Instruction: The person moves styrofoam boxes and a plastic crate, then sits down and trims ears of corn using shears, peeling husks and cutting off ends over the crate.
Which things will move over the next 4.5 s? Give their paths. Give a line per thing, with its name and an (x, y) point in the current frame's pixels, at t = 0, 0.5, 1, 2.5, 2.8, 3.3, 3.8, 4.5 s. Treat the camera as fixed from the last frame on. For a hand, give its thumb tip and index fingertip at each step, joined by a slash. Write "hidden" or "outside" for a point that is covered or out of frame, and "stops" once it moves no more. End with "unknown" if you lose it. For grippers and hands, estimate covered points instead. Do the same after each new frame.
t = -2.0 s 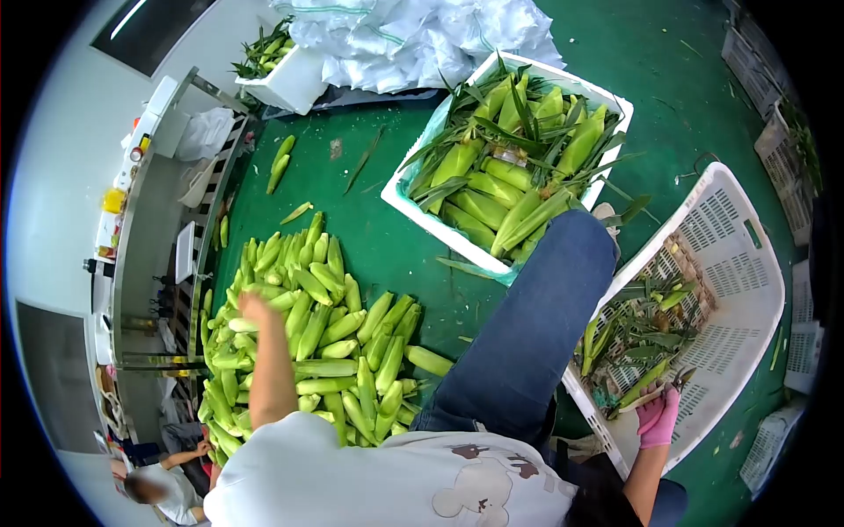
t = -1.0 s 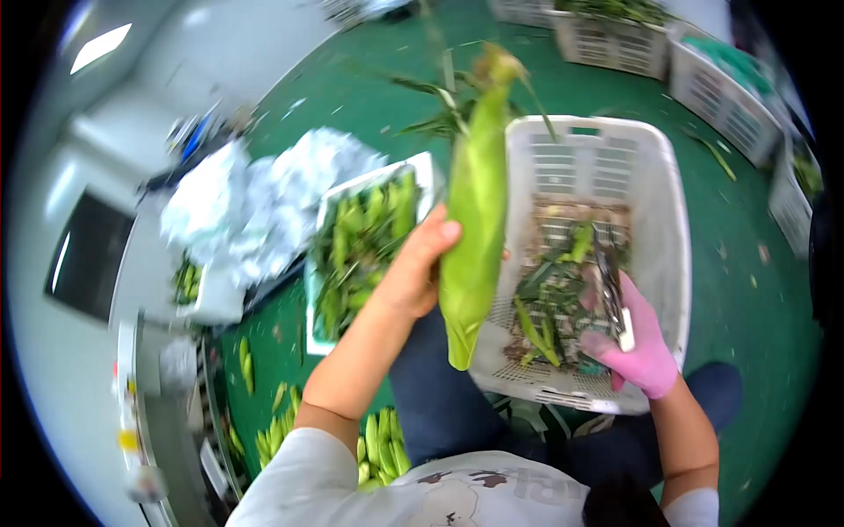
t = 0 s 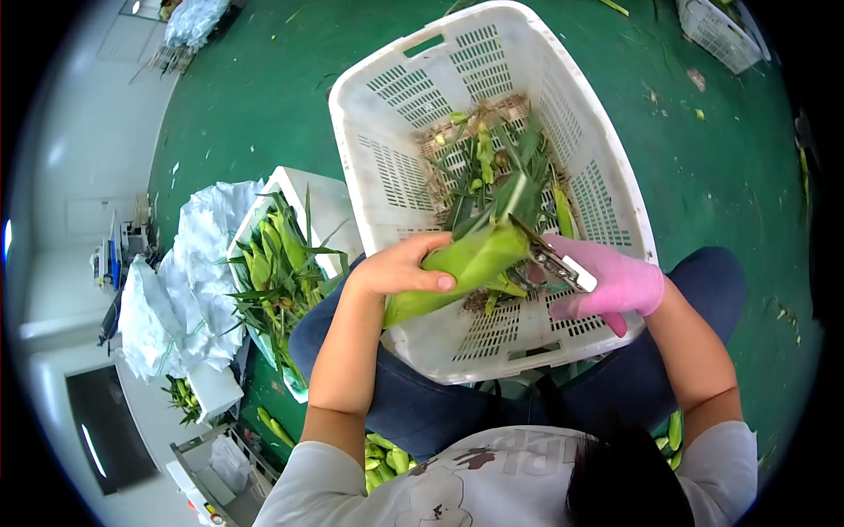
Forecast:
pruning shears with pink and white handles: (561, 262) (565, 210) (657, 203) (566, 214) (477, 313) (610, 176) (527, 259) (539, 259)
ear of corn in green husk: (459, 270) (514, 229) (572, 198) (459, 252) (456, 240) (311, 420) hidden hidden
ear of corn in green husk: (265, 269) (265, 269) (265, 269) (265, 269) (265, 269) (265, 269) (265, 269) (244, 261)
left hand: (452, 283)/(467, 250) (493, 230)/(491, 217) (460, 204)/(471, 246) (432, 215)/(469, 219) (436, 230)/(474, 228) (284, 424)/(309, 396) outside (253, 272)/(263, 271)
right hand: (556, 302)/(535, 261) (531, 239)/(537, 210) (596, 214)/(618, 170) (536, 245)/(541, 225) (463, 327)/(463, 287) (595, 185)/(583, 172) (527, 282)/(523, 266) (530, 283)/(532, 266)

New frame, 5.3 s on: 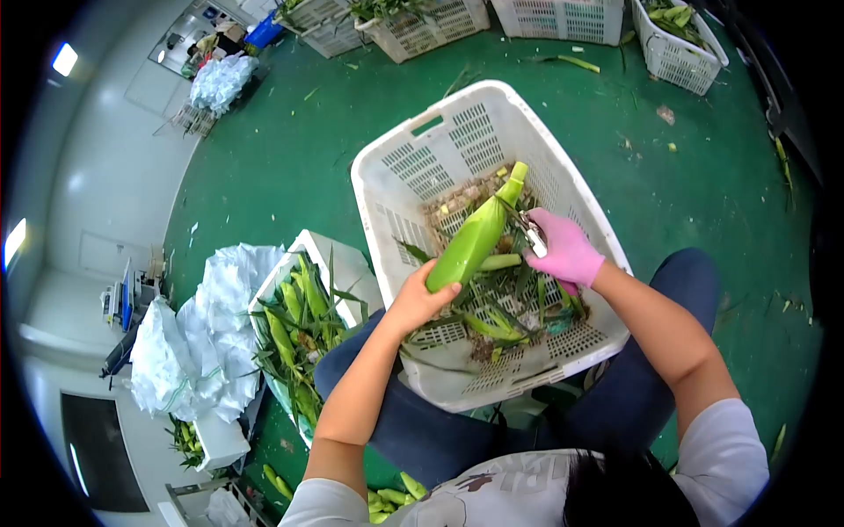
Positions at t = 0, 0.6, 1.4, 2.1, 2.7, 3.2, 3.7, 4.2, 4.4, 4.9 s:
pruning shears with pink and white handles: (531, 235) (543, 216) (499, 272) (516, 259) (527, 266) (517, 266) (508, 311) (494, 312) (502, 287) (530, 248)
ear of corn in green husk: (471, 242) (462, 247) (444, 263) (456, 291) (473, 286) (366, 326) hidden hidden hidden hidden
ear of corn in green husk: (293, 302) (293, 302) (293, 302) (293, 302) (293, 302) (293, 302) (293, 302) (291, 301) (280, 293) (450, 244)
left hand: (461, 286)/(453, 269) (440, 264)/(456, 256) (436, 262)/(459, 257) (454, 300)/(467, 282) (494, 312)/(475, 258) (365, 339)/(331, 315) outside (294, 300)/(311, 308) (282, 301)/(292, 302) (423, 294)/(408, 259)
right hand: (532, 253)/(530, 224) (534, 232)/(536, 221) (481, 299)/(487, 269) (503, 284)/(499, 277) (506, 287)/(498, 272) (515, 279)/(500, 272) (507, 298)/(496, 306) (505, 305)/(494, 309) (511, 311)/(497, 290) (513, 275)/(515, 229)

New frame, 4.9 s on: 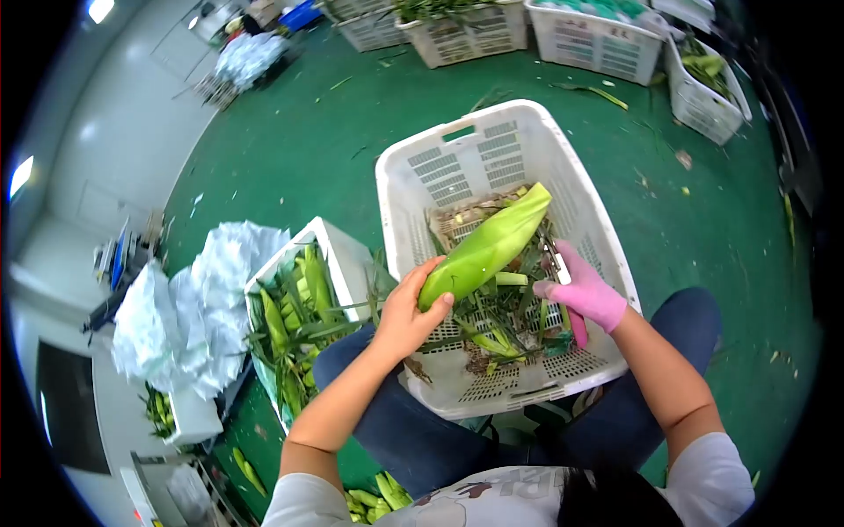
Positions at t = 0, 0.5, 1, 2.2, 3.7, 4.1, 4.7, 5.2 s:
pruning shears with pink and white handles: (558, 265) (555, 271) (552, 279) (552, 283) (530, 310) (530, 328) (534, 289) (570, 269)
ear of corn in green husk: (484, 250) (498, 256) (491, 270) (443, 271) (319, 526) hidden hidden hidden
ear of corn in green husk: (316, 283) (316, 283) (316, 283) (316, 283) (316, 283) (316, 283) (310, 233) (515, 267)
left hand: (449, 296)/(438, 259) (469, 301)/(452, 262) (462, 300)/(452, 275) (438, 252)/(454, 244) (318, 510)/(330, 511) (288, 467)/(286, 468) (317, 260)/(303, 246) (506, 302)/(491, 258)
right hand: (541, 289)/(543, 245) (546, 289)/(547, 254) (546, 302)/(549, 304) (556, 302)/(561, 267) (541, 290)/(526, 306) (527, 314)/(520, 325) (520, 312)/(515, 281) (561, 291)/(569, 245)

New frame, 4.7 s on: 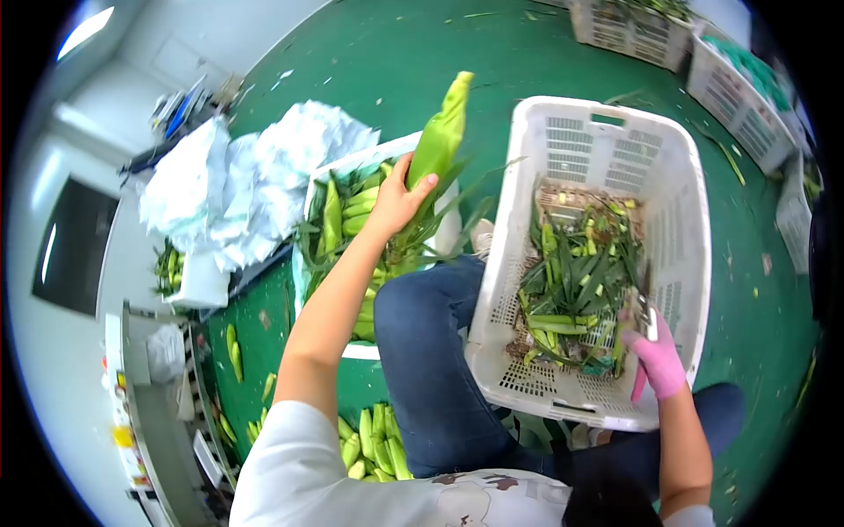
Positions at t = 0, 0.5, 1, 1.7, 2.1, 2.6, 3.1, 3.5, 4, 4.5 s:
pruning shears with pink and white handles: (646, 320) (677, 316) (661, 320) (644, 324) (669, 309) (656, 322) (655, 352) (685, 322) (682, 311) (687, 314)
ear of corn in green husk: (437, 145) (638, 288) (604, 262) (599, 268) (571, 248) (607, 295) (605, 306) (622, 299) (634, 305) (617, 284)
left hand: (438, 178)/(421, 156) (614, 318)/(622, 267) (584, 284)/(592, 248) (593, 246)/(591, 252) (567, 207)/(585, 227) (619, 308)/(609, 279) (603, 319)/(612, 309) (619, 328)/(628, 292) (628, 329)/(637, 282) (588, 301)/(596, 252)
right hand: (629, 337)/(629, 301) (663, 334)/(684, 293) (653, 329)/(659, 318) (625, 340)/(629, 312) (659, 319)/(682, 294) (643, 340)/(660, 295) (649, 383)/(629, 358) (672, 329)/(661, 323) (667, 326)/(656, 309) (686, 321)/(675, 298)

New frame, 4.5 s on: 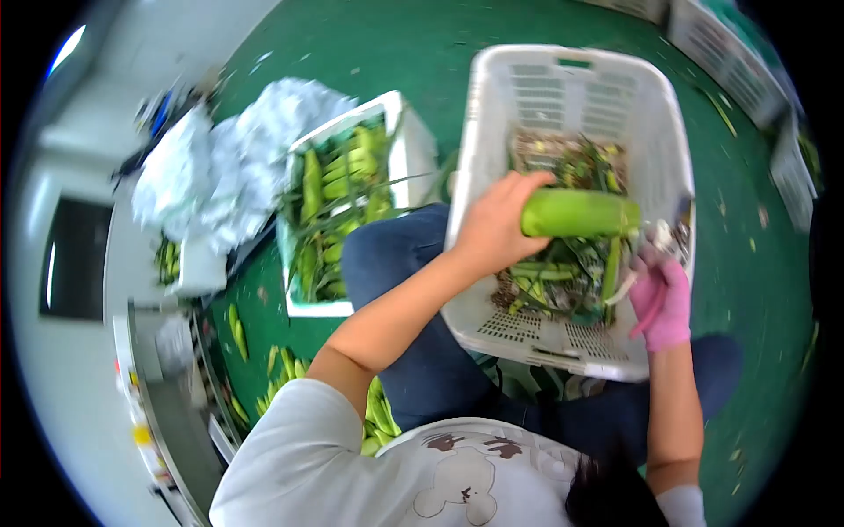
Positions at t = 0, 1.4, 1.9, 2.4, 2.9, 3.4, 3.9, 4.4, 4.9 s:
pruning shears with pink and white handles: (662, 248) (616, 331) (659, 250) (645, 247) (620, 253) (624, 253) (610, 255) (627, 256) (636, 257)
ear of corn in green husk: (311, 187) hidden (556, 163) (589, 206) (564, 218) (578, 218) (573, 213) (554, 216) (561, 250)
left hand: (546, 233)/(546, 180) (422, 139)/(424, 134) (537, 199)/(528, 182) (576, 229)/(570, 195) (540, 234)/(535, 189) (557, 216)/(584, 192) (582, 235)/(563, 215) (559, 240)/(563, 215) (560, 277)/(576, 251)
right hand: (661, 255)/(647, 232) (622, 335)/(600, 328) (644, 265)/(666, 231) (629, 257)/(652, 221) (610, 269)/(608, 267) (599, 271)/(605, 239) (589, 273)/(605, 232) (606, 280)/(606, 267) (618, 278)/(613, 267)

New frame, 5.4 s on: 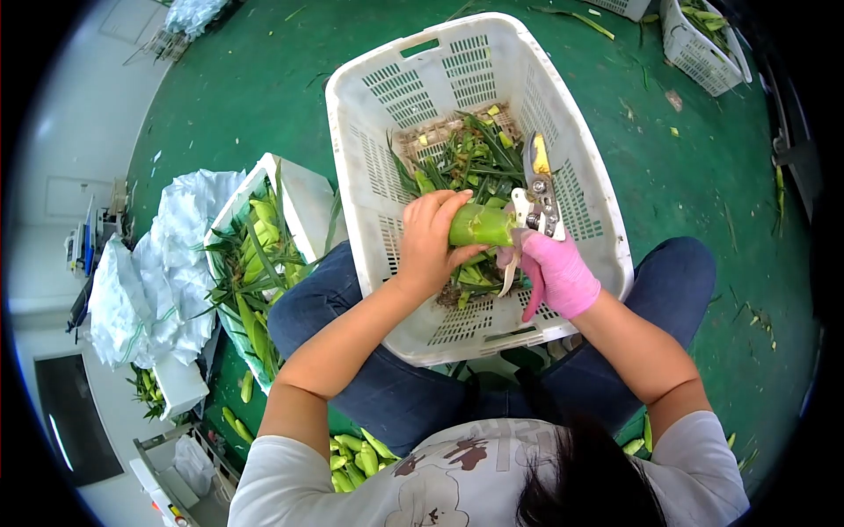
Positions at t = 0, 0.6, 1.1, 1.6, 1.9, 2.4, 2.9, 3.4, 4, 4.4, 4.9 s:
pruning shears with pink and white handles: (538, 211) (533, 215) (499, 272) (513, 228) (521, 229) (557, 262) (483, 270) (533, 201) (525, 234) (512, 239) (515, 230)
ear of corn in green husk: (480, 225) (480, 224) (471, 254) hidden hidden hidden hidden hidden hidden hidden hidden
ear of corn in green husk: hidden hidden hidden (244, 336) (244, 336) (249, 305) (278, 164) (470, 193) (452, 198) (422, 169) (397, 170)
left hand: (483, 245)/(467, 194) (466, 221)/(467, 242) (467, 221)/(506, 256) (301, 494)/(310, 490) (238, 442)/(234, 438) (261, 317)/(245, 321) (280, 220)/(253, 178) (472, 229)/(461, 176) (442, 233)/(459, 173) (443, 182)/(418, 140) (381, 153)/(367, 143)
right hand: (519, 232)/(508, 218) (502, 239)/(503, 211) (491, 292)/(476, 254) (514, 235)/(496, 234) (517, 242)/(506, 238) (548, 273)/(542, 251) (461, 306)/(452, 235) (518, 226)/(523, 194) (518, 269)/(504, 225) (506, 258)/(485, 244) (501, 251)/(489, 242)

